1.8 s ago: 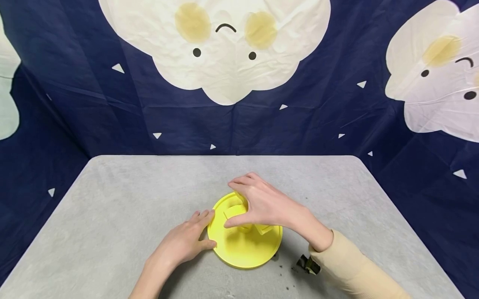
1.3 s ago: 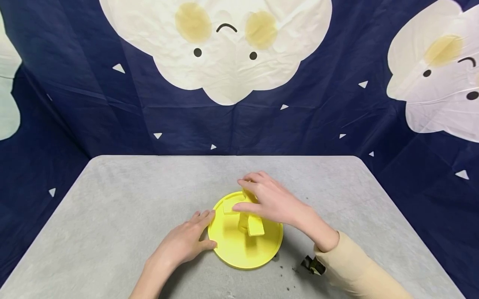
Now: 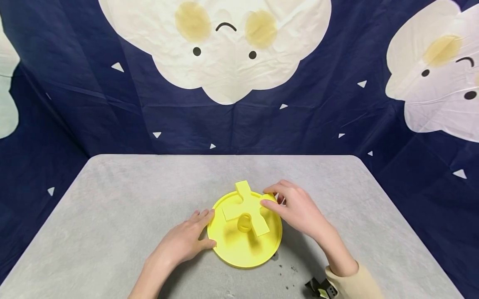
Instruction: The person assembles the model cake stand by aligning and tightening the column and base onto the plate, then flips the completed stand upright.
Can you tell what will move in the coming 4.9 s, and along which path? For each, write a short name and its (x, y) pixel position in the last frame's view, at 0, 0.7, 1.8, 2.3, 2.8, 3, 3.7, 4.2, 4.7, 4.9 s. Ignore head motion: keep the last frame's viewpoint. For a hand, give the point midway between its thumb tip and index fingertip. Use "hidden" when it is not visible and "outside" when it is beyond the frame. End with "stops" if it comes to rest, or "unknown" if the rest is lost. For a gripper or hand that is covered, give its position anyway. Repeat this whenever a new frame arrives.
right hand: (255, 200) (264, 208) (264, 211) (258, 203) (260, 203) (261, 203) (262, 211) (260, 200) (261, 203) (262, 204)

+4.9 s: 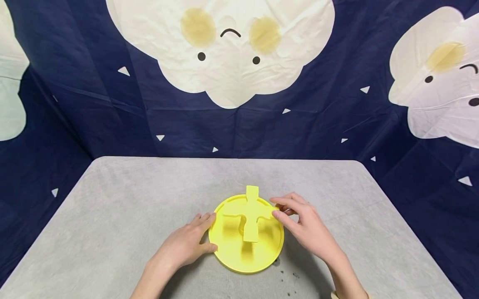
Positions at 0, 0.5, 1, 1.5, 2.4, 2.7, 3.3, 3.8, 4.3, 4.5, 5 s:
right hand: (264, 208) (263, 215) (258, 207) (258, 209) (259, 218) (261, 215) (260, 208) (258, 215) (257, 219) (261, 210) (259, 213)

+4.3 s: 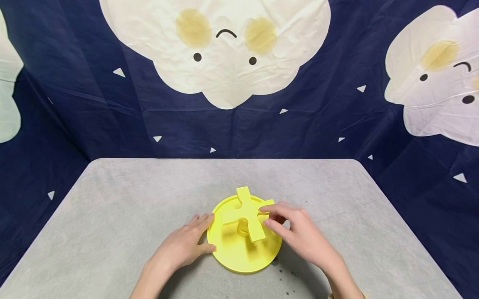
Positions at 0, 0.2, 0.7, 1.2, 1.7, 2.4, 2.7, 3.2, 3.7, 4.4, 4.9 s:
right hand: (255, 219) (259, 210) (257, 213) (257, 217) (252, 217) (237, 223) (237, 223) (252, 215) (265, 211) (266, 218) (266, 218)

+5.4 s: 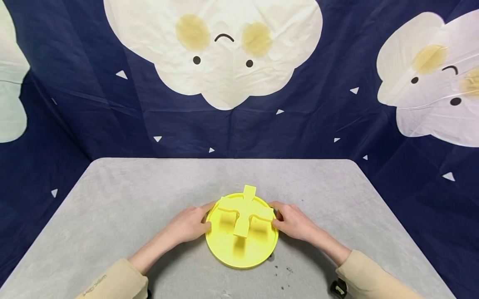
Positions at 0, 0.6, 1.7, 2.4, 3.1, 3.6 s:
yellow round cake stand plate: (242, 232) (245, 229) (245, 195) (247, 175) (247, 165) (248, 172)
yellow cross-shaped stand base: (245, 208) (250, 204) (247, 196) (248, 202) (248, 205) (249, 207)
left hand: (205, 213) (206, 210) (205, 185) (208, 176) (207, 168) (208, 171)
right hand: (264, 215) (268, 210) (268, 182) (270, 173) (273, 169) (274, 173)

